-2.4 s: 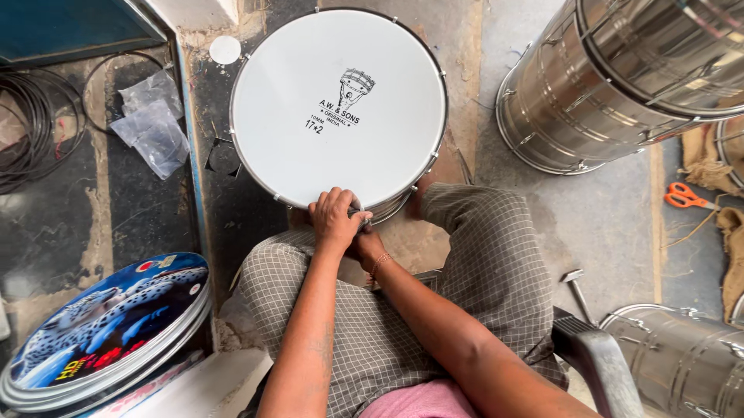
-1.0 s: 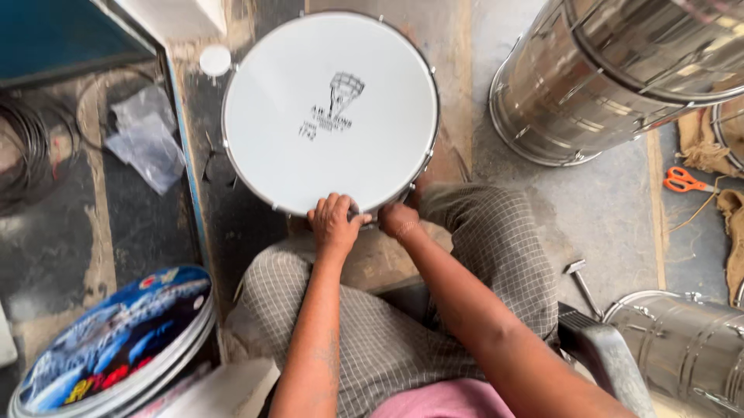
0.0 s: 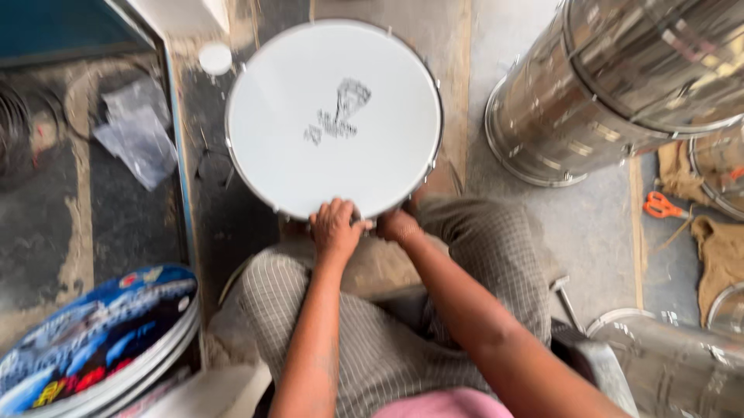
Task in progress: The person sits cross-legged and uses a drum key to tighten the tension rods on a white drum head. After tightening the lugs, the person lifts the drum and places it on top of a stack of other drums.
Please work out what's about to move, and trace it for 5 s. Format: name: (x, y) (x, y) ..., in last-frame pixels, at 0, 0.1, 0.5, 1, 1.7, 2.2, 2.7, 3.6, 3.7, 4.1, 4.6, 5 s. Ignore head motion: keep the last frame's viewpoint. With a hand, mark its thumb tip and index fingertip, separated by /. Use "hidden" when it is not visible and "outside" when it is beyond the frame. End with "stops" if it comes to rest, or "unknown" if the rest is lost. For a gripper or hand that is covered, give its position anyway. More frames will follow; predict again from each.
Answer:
small metal drum key wrench: hidden (376, 226) (364, 245) hidden hidden hidden hidden (377, 226) stops
right hand: (375, 233)/(381, 233) (380, 240)/(388, 236) (359, 254)/(357, 254) (363, 241)/(365, 242) (342, 238)/(338, 238) (387, 229)/(389, 227) (346, 243)/(341, 246) (384, 228)/(388, 228) (386, 238)/(389, 238) (347, 244)/(342, 245) (348, 231)/(341, 231) (384, 232)/(390, 231)

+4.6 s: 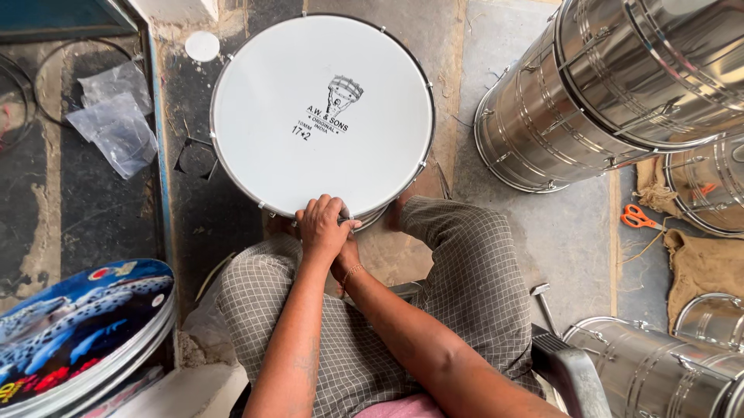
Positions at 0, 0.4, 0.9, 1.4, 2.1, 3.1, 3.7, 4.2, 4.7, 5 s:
small metal drum key wrench: (361, 230) (360, 229) (388, 225) (413, 189) (343, 256) (368, 226) (336, 232) (351, 241) (355, 238) (357, 236)
left hand: (360, 224)/(341, 215) (361, 224)/(343, 215) (269, 182)/(241, 185) (270, 189)/(263, 196) (345, 224)/(326, 212) stops
right hand: (332, 230)/(325, 230) (368, 233)/(375, 233) (385, 224)/(384, 225) (403, 184)/(406, 180) (343, 262)/(344, 263) (362, 232)/(363, 235) (327, 230)/(323, 231) (344, 246)/(343, 249) (335, 232)/(336, 231) (351, 243)/(354, 240)

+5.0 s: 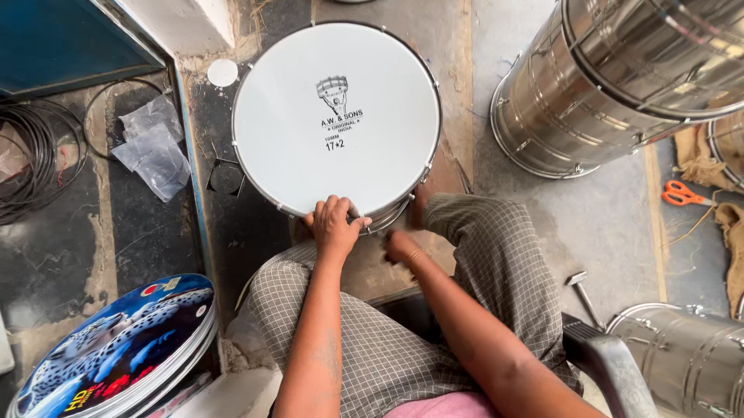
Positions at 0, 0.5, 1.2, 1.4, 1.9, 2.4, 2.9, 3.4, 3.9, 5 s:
steel drum with white 17x2 head: (336, 124) (339, 122) (338, 122) (339, 123) (343, 124) (340, 123) (338, 119) (336, 122) (332, 125) (324, 136)
small metal drum key wrench: (387, 237) (377, 240) (362, 244) (371, 238) (391, 226) hidden hidden hidden (397, 244) hidden
left hand: (371, 223)/(353, 218) (371, 221)/(353, 215) (371, 219)/(352, 215) (372, 220)/(353, 215) (376, 221)/(356, 215) (371, 220)/(352, 215) (370, 219)/(351, 214) (370, 221)/(352, 217) (371, 201)/(333, 173) (359, 226)/(336, 185)
right hand: (381, 244)/(385, 241) (345, 233)/(346, 229) (355, 250)/(354, 251) (346, 234)/(345, 231) (391, 240)/(394, 240) (345, 232)/(342, 232) (377, 245)/(377, 249) (365, 237)/(361, 238) (407, 254)/(408, 254) (383, 315)/(378, 311)

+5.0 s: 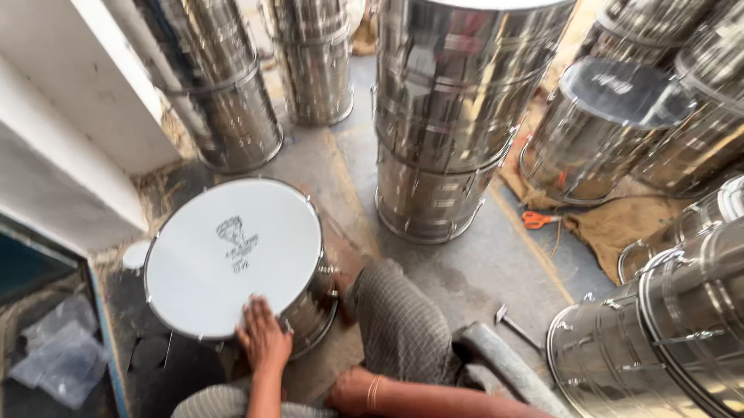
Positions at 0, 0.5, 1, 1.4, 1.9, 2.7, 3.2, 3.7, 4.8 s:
steel drum with white 17x2 head: (236, 260) (234, 270) (227, 262) (227, 256) (233, 256) (222, 262) (226, 256) (246, 259) (330, 234)
left hand: (290, 325)/(258, 296) (289, 329)/(251, 300) (296, 330)/(264, 296) (295, 324)/(267, 293) (304, 318)/(267, 291) (291, 323)/(261, 295) (281, 329)/(249, 300) (212, 319)/(160, 318) (230, 241)/(226, 250)
right hand: (341, 403)/(337, 403) (334, 398)/(340, 399) (339, 409)/(339, 406) (316, 378)/(314, 374) (319, 274)/(321, 268) (307, 306)/(303, 295) outside/(329, 415) (332, 284)/(324, 278) (430, 221)/(447, 210)

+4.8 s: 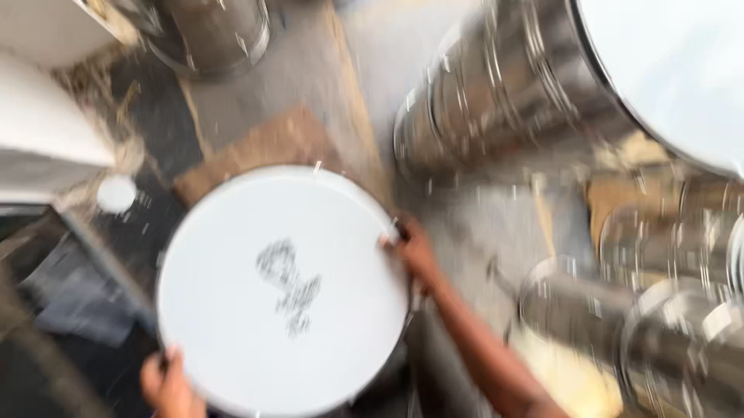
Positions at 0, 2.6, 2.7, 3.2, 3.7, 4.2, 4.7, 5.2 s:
steel drum with white 17x2 head: (285, 290) outside outside (490, 31) (493, 30) (494, 29) (495, 36) (488, 41)
left hand: (177, 338)/(177, 347) outside outside (416, 53)/(413, 61) (419, 51)/(415, 60) (422, 54)/(418, 64) (425, 61)/(418, 71) (420, 70)/(417, 79)
right hand: (382, 242)/(395, 220) outside outside outside outside outside outside outside

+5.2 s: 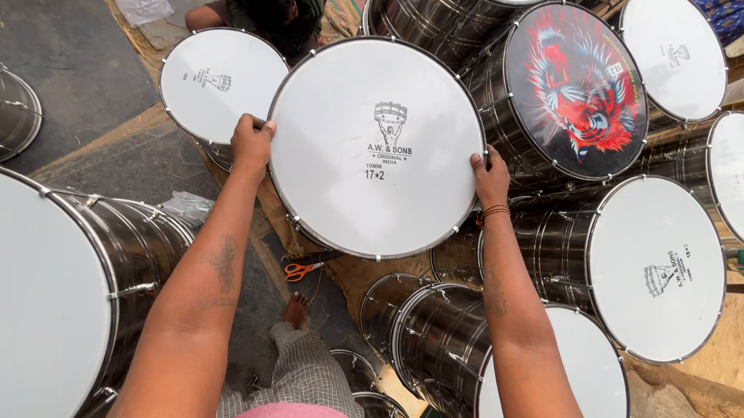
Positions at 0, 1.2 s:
steel drum with white 17x2 head: (375, 149) (393, 135)
left hand: (273, 124)/(265, 129) (302, 187)/(265, 152)
right hand: (473, 154)/(488, 145) (422, 182)/(448, 162)

